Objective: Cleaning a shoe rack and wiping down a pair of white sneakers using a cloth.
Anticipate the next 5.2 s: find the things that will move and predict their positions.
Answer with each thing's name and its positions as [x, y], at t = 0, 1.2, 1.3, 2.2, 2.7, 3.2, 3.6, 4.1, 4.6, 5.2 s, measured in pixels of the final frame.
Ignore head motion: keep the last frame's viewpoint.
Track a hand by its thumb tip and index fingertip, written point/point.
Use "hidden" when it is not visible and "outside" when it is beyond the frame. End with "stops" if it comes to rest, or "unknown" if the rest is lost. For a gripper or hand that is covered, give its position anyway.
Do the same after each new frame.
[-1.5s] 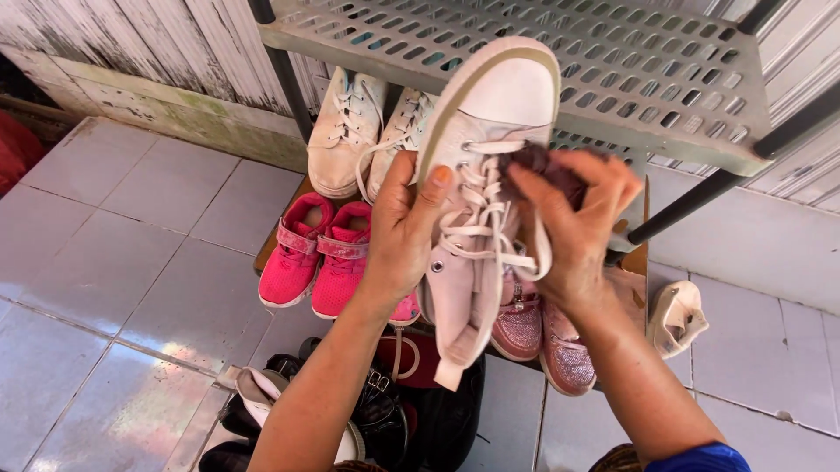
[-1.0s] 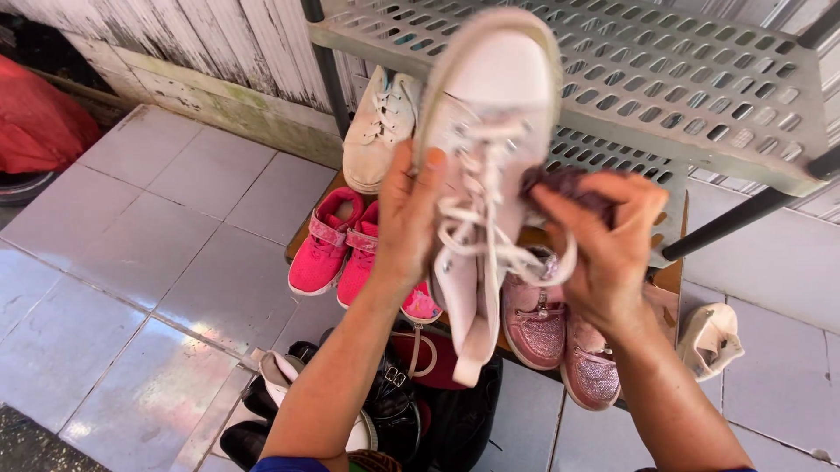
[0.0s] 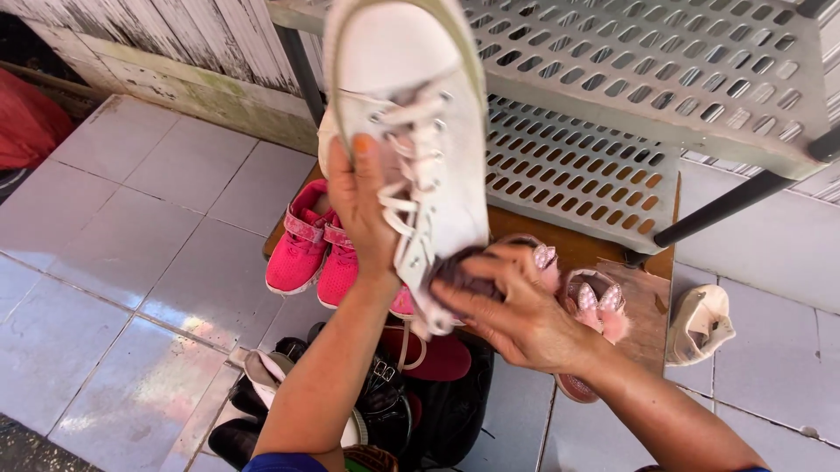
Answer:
white high-top sneaker with bear patch: [420, 157] [488, 208] [489, 216] [441, 160] [441, 183] [467, 184] [419, 175] [465, 192] [449, 201] [431, 188]
dark purple cloth: [466, 275] [554, 194] [575, 183] [502, 227] [562, 236] [476, 265] [476, 248] [472, 269] [516, 253] [469, 256]
left hand: [358, 138]/[384, 132] [446, 177]/[461, 187] [452, 180]/[465, 190] [427, 158]/[407, 168] [371, 174]/[403, 118] [493, 217]/[451, 114] [389, 170]/[371, 96] [463, 209]/[458, 125] [434, 201]/[420, 122] [426, 193]/[410, 106]
right hand: [465, 315]/[438, 288] [536, 206]/[531, 199] [564, 192]/[568, 172] [496, 253]/[488, 211] [564, 201]/[563, 212] [447, 282]/[490, 207] [462, 268]/[443, 254] [461, 310]/[464, 225] [507, 273]/[540, 219] [458, 284]/[439, 254]

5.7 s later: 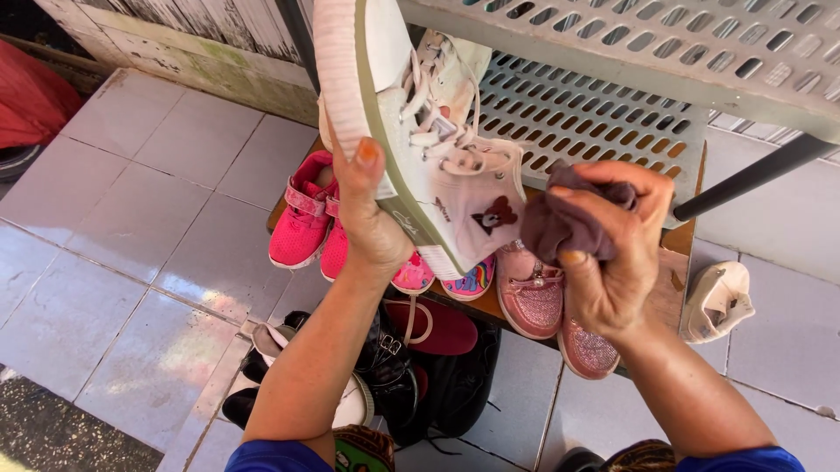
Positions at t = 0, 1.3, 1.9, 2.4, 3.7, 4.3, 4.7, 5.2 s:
white high-top sneaker with bear patch: [420, 151] [480, 130] [488, 126] [482, 127] [548, 185] [562, 224] [566, 232] [516, 178]
dark purple cloth: [571, 216] [642, 207] [582, 193] [539, 239] [609, 201] [683, 180] [743, 149] [542, 192]
left hand: [384, 150]/[364, 71] [484, 177]/[478, 136] [458, 167]/[472, 108] [450, 153]/[470, 105] [515, 198]/[528, 135] [528, 314]/[555, 157] [510, 317]/[553, 166] [498, 210]/[519, 165]
right hand: [565, 245]/[556, 200] [626, 206]/[676, 174] [592, 184]/[632, 142] [499, 248]/[496, 235] [561, 203]/[580, 175] [653, 213]/[654, 150] [689, 163]/[737, 92] [501, 182]/[526, 133]

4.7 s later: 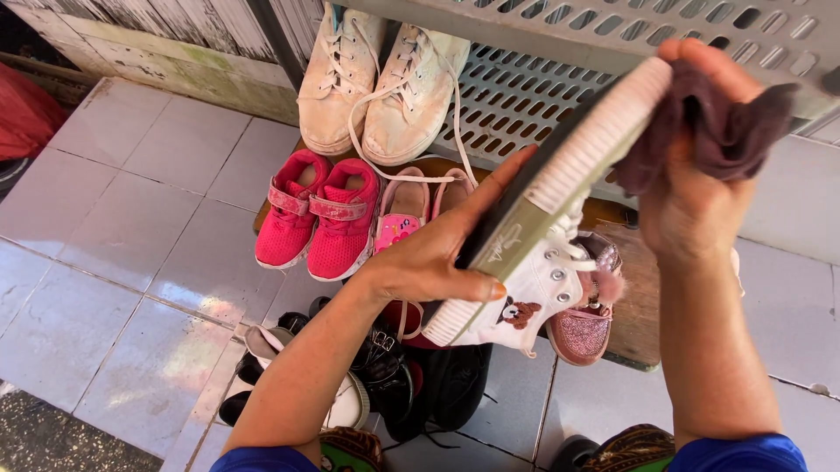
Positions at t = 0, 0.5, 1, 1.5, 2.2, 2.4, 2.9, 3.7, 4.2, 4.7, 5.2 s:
white high-top sneaker with bear patch: [541, 216] [492, 166] [465, 152] [477, 177] [438, 154] [469, 172] [501, 201] [363, 152] [397, 149] [367, 141] [450, 142]
dark purple cloth: [709, 125] [518, 179] [513, 241] [548, 155] [502, 208] [546, 181] [612, 126] [476, 239] [481, 231] [471, 255] [579, 219]
left hand: [490, 303]/[527, 152] [474, 198]/[496, 154] [437, 169]/[453, 125] [428, 155]/[440, 108] [374, 125]/[384, 78] [421, 138]/[446, 106] [456, 165]/[458, 119] [304, 134]/[324, 92] [335, 127]/[347, 90] [289, 124]/[305, 97] [410, 166]/[377, 99]
right hand: [659, 142]/[698, 67] [478, 170]/[498, 120] [511, 248]/[482, 222] [518, 207]/[507, 165] [479, 237]/[465, 226] [520, 190]/[512, 182] [601, 135]/[612, 104] [456, 268]/[439, 249] [460, 270]/[440, 247] [429, 304]/[426, 266] [526, 237]/[531, 202]

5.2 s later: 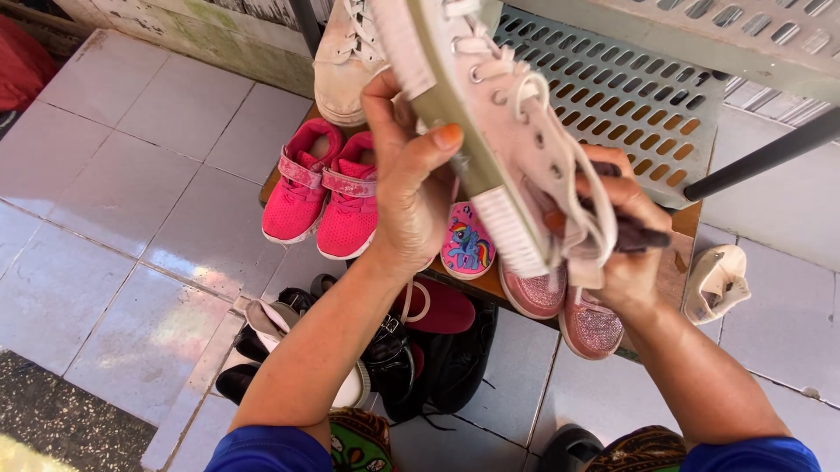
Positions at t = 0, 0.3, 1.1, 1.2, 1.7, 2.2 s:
white high-top sneaker with bear patch: [492, 125] [497, 138] [394, 89] [418, 95] [458, 125] [509, 147]
dark purple cloth: [617, 216] [654, 195] [515, 234] [527, 233] [547, 194] [540, 228]
left hand: [455, 146]/[420, 71] [469, 145]/[396, 45] [375, 82]/[267, 50] [395, 92]/[290, 44] [456, 181]/[447, 89] [474, 198]/[493, 121]
right hand: [557, 232]/[568, 195] [572, 222]/[582, 168] [469, 240]/[471, 222] [488, 247]/[515, 190] [501, 207]/[552, 147] [497, 230]/[506, 225]

